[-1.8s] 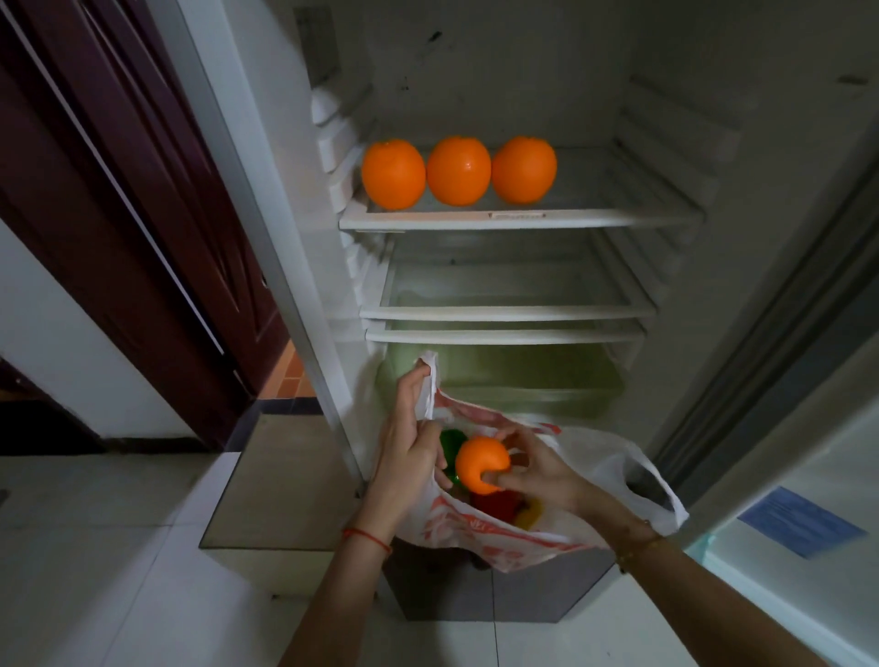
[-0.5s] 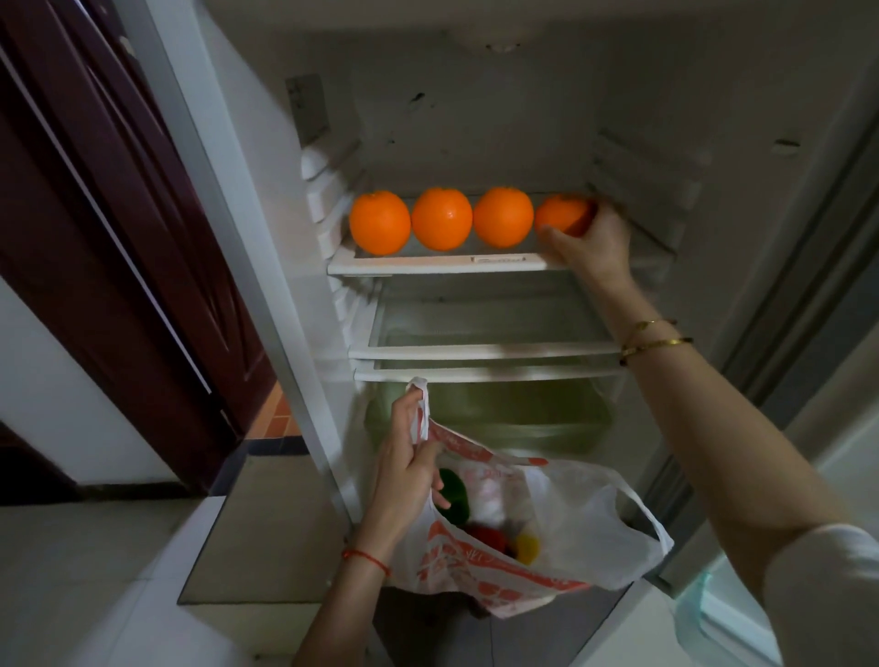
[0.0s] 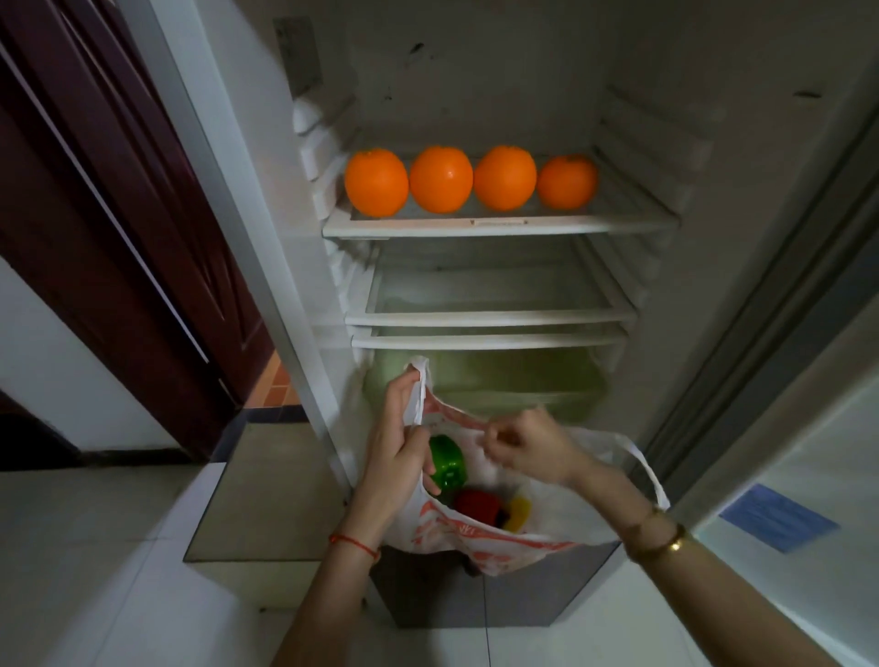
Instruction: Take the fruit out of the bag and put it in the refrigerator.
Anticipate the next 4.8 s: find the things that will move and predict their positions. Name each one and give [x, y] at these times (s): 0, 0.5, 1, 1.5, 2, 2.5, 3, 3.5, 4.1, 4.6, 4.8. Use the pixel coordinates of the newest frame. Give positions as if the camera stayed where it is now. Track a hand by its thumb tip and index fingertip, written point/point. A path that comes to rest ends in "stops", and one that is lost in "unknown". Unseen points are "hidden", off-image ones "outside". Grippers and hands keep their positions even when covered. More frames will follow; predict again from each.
white plastic bag with red print: [515, 492] [510, 493] [505, 498] [500, 502] [498, 507] [504, 502] [499, 481] [504, 477] [507, 472] [499, 477] [508, 475]
yellow apple: [516, 513] [515, 514] [514, 509] [508, 517] [509, 522] [491, 443] [521, 394] [653, 174] [628, 177] stops
left hand: [418, 427]/[422, 372] [419, 461]/[431, 401] [418, 458]/[430, 401] [419, 458]/[428, 399] [416, 456]/[425, 400] [420, 438]/[427, 380] [421, 429]/[428, 371] [438, 415]/[441, 363] [425, 413]/[429, 358] [416, 429]/[419, 372] [413, 435]/[415, 380]
right hand: [487, 438]/[495, 460] [500, 524]/[504, 492] [493, 521]/[508, 470] [502, 511]/[499, 489] [487, 525]/[469, 484] [495, 466]/[501, 421] [516, 415]/[528, 375] [616, 190]/[682, 165] [600, 198]/[686, 165] [500, 366]/[506, 377] [465, 463]/[470, 441]

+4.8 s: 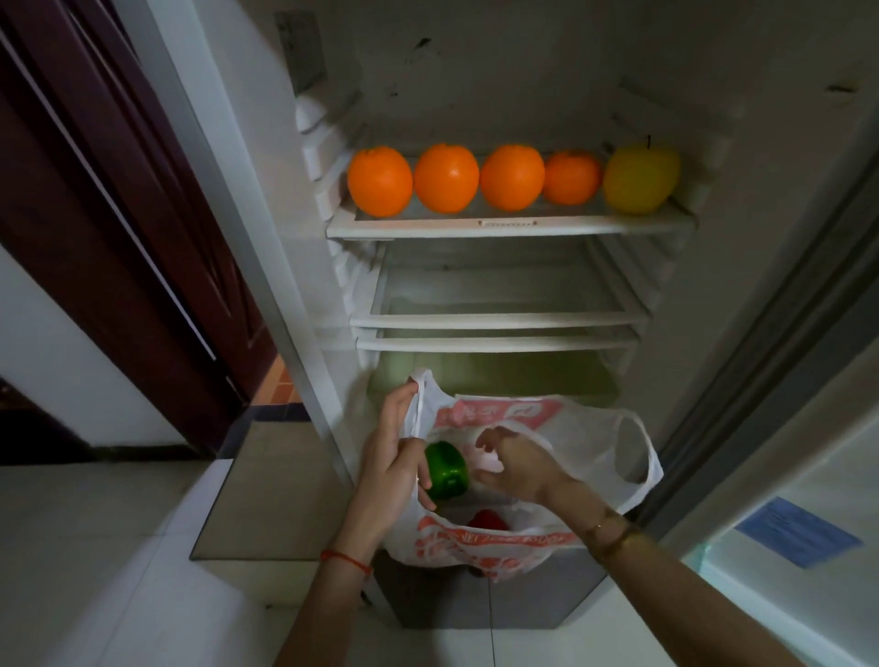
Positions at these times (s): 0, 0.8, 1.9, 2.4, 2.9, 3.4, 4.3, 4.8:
white plastic bag with red print: [515, 484] [508, 479] [470, 475] [491, 477] [507, 478] [508, 484] [482, 478] [488, 477]
green bell pepper: [445, 470] [449, 458] [403, 266] stops
red bell pepper: [488, 521] [480, 519] hidden [466, 499] [477, 517] [472, 496] [471, 269] [470, 270]
left hand: [419, 441]/[420, 385] [394, 452]/[398, 392] [391, 416]/[393, 358] [389, 425]/[391, 368] [404, 453]/[413, 395] [389, 466]/[395, 405] [392, 428]/[400, 372] [393, 438]/[393, 381]
right hand: [471, 468]/[476, 445] [435, 475]/[463, 442] [385, 272]/[416, 245] [442, 307]/[455, 312] [469, 518]/[479, 479] [466, 520]/[482, 461] [452, 277]/[489, 240] [464, 289]/[512, 254]

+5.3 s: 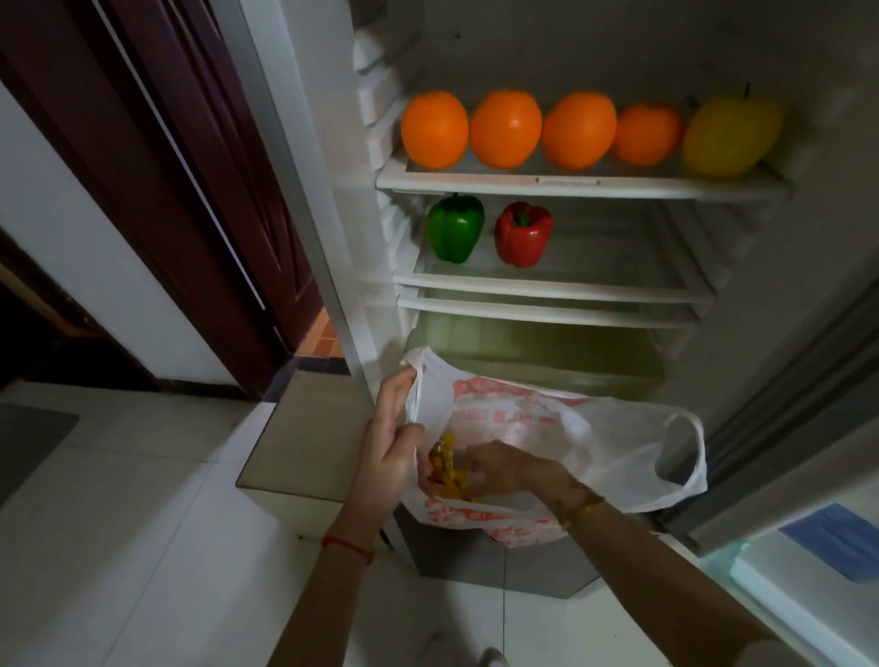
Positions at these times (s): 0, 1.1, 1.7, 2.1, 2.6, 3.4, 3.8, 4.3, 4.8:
white plastic bag with red print: [543, 451] [528, 451] [524, 453] [527, 445] [517, 441] [532, 453] [527, 455] [534, 452] [520, 450]
small yellow potato: hidden hidden [519, 345] [584, 251] [572, 246] stops
bunch of yellow candy packets: [449, 468] [446, 465] [445, 452] [444, 443] [443, 433] [460, 480] [455, 472] [453, 463] [451, 457]
left hand: [418, 428]/[423, 369] [420, 420]/[429, 364] [438, 379]/[446, 331] [440, 363]/[446, 318] [424, 366]/[437, 323] [415, 431]/[430, 383] [412, 444]/[427, 394] [414, 427]/[421, 381] [410, 426]/[421, 377]
right hand: [453, 488]/[453, 464] [446, 479]/[445, 474] [530, 372]/[543, 338] [589, 242]/[604, 244] [605, 232]/[607, 252] [472, 474]/[474, 460] [476, 474]/[478, 474] [461, 462]/[464, 465] [445, 475]/[456, 469]

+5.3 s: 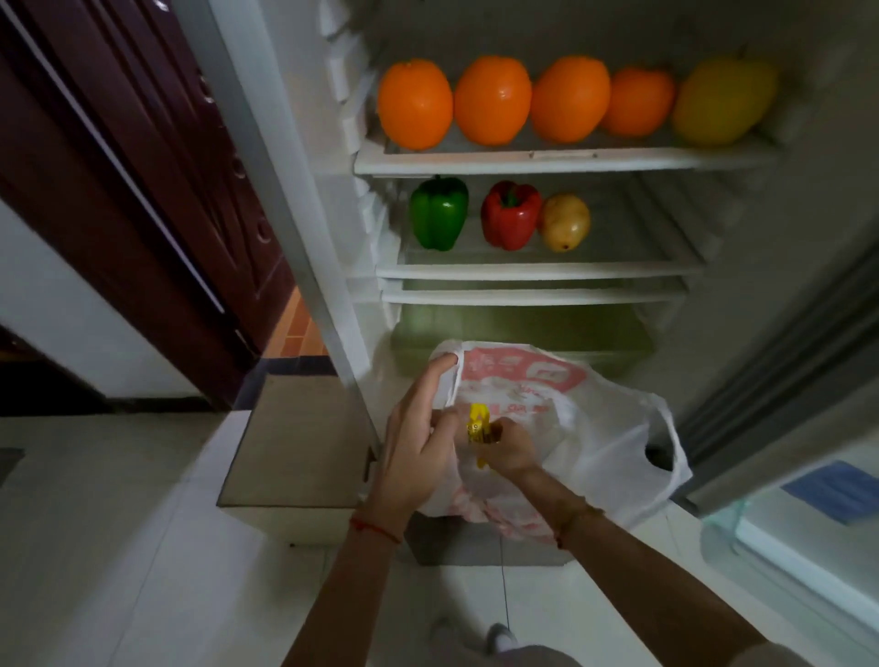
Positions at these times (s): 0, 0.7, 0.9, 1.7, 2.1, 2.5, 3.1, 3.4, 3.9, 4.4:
white plastic bag with red print: [549, 437] [561, 472] [564, 473] [563, 473] [559, 466] [549, 454] [524, 460] [532, 459] [535, 456] [532, 429]
bunch of yellow candy packets: [479, 429] [798, 486] [786, 528] [752, 528] [754, 536] stops
gold-wrapped candy bars: hidden hidden hidden hidden hidden hidden [448, 485] [440, 471] [441, 457] [488, 396]
gold-wrapped candy bar with small blue packet: hidden hidden hidden hidden hidden hidden [476, 520] [466, 516] [459, 508] [482, 451]
left hand: [452, 406]/[458, 358] [535, 377]/[543, 332] [537, 376]/[546, 331] [523, 390]/[534, 343] [509, 385]/[521, 336] [485, 400]/[503, 353] [419, 448]/[426, 395] [424, 459]/[431, 407] [421, 444]/[420, 393] [418, 409]/[409, 345]
right hand: [464, 443]/[481, 444] [779, 486]/[777, 490] [769, 525]/[770, 544] [732, 544]/[758, 555] [793, 538]/[797, 560] [585, 435]/[578, 437] [447, 460]/[458, 460] [435, 466]/[432, 467] [432, 459]/[434, 466] [492, 417]/[493, 409]

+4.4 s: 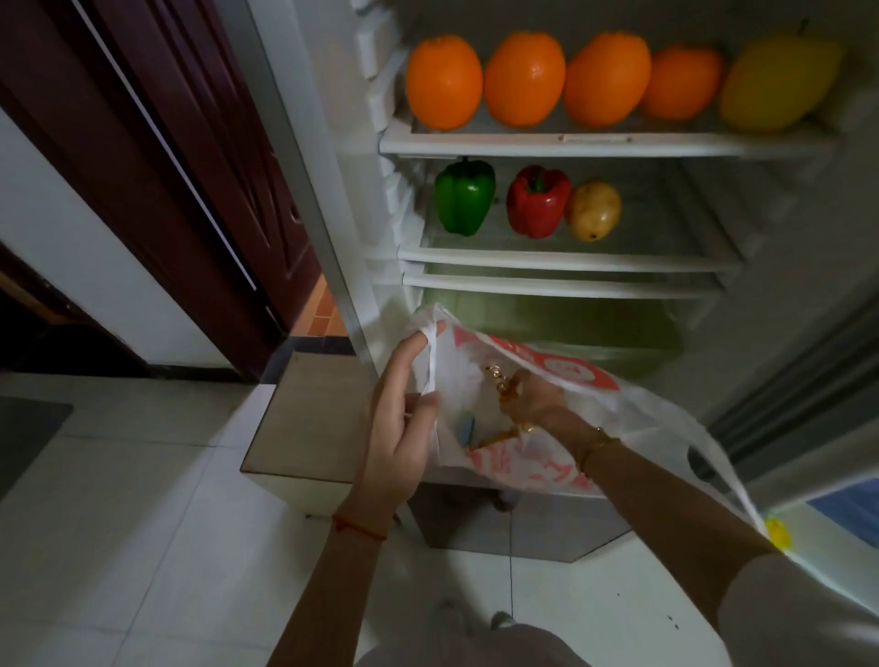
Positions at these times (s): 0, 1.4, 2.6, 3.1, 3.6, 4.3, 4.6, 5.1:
white plastic bag with red print: [543, 419] [623, 446] [635, 465] [623, 456] [574, 447] [581, 458] [588, 466] [592, 465]
gold-wrapped candy bars: [504, 386] [822, 523] [771, 545] stops
gold-wrapped candy bar with small blue packet: [490, 437] hidden [560, 478] [531, 471] [487, 454] [489, 455] [491, 464] [491, 467]
left hand: [430, 391]/[424, 326] [584, 390]/[612, 333] [528, 425]/[534, 371] [498, 442]/[500, 386] [482, 426]/[491, 376] [476, 423]/[493, 367] [480, 426]/[494, 370] [488, 424]/[508, 364]
right hand: [507, 407]/[509, 400] [808, 515]/[815, 532] [799, 491]/[793, 525] [517, 446]/[509, 423] [502, 452]/[478, 436] [516, 473]/[500, 452] [503, 486]/[502, 461] [500, 477]/[488, 450]

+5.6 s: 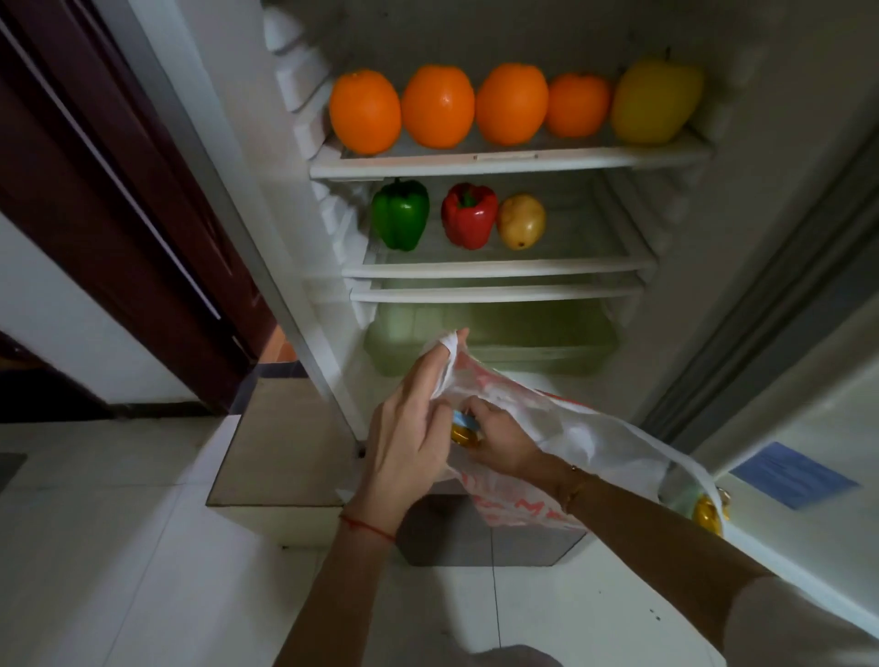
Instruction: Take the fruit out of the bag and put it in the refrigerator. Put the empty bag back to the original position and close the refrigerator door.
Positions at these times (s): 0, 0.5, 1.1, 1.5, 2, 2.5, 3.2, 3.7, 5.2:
white plastic bag with red print: [543, 447] [574, 494] [628, 518] [620, 522] [612, 525] [560, 509] [295, 622] [139, 542] [260, 400]
gold-wrapped candy bar with small blue packet: [464, 430] [572, 453] [799, 542] [744, 539] [737, 552] [737, 552] [737, 552] hidden hidden
left hand: [442, 398]/[453, 336] [564, 393]/[578, 325] [601, 412]/[625, 352] [589, 429]/[611, 362] [572, 434]/[594, 364] [458, 434]/[457, 369] [149, 548]/[172, 564] [43, 491]/[60, 490] [229, 412]/[243, 403]
right hand: [457, 444]/[461, 416] [568, 479]/[574, 451] [782, 553]/[789, 549] [735, 555]/[752, 563] [773, 517]/[760, 565] [675, 461]/[690, 485] [327, 467]/[340, 479] [194, 384]/[196, 399] [275, 354]/[293, 337]

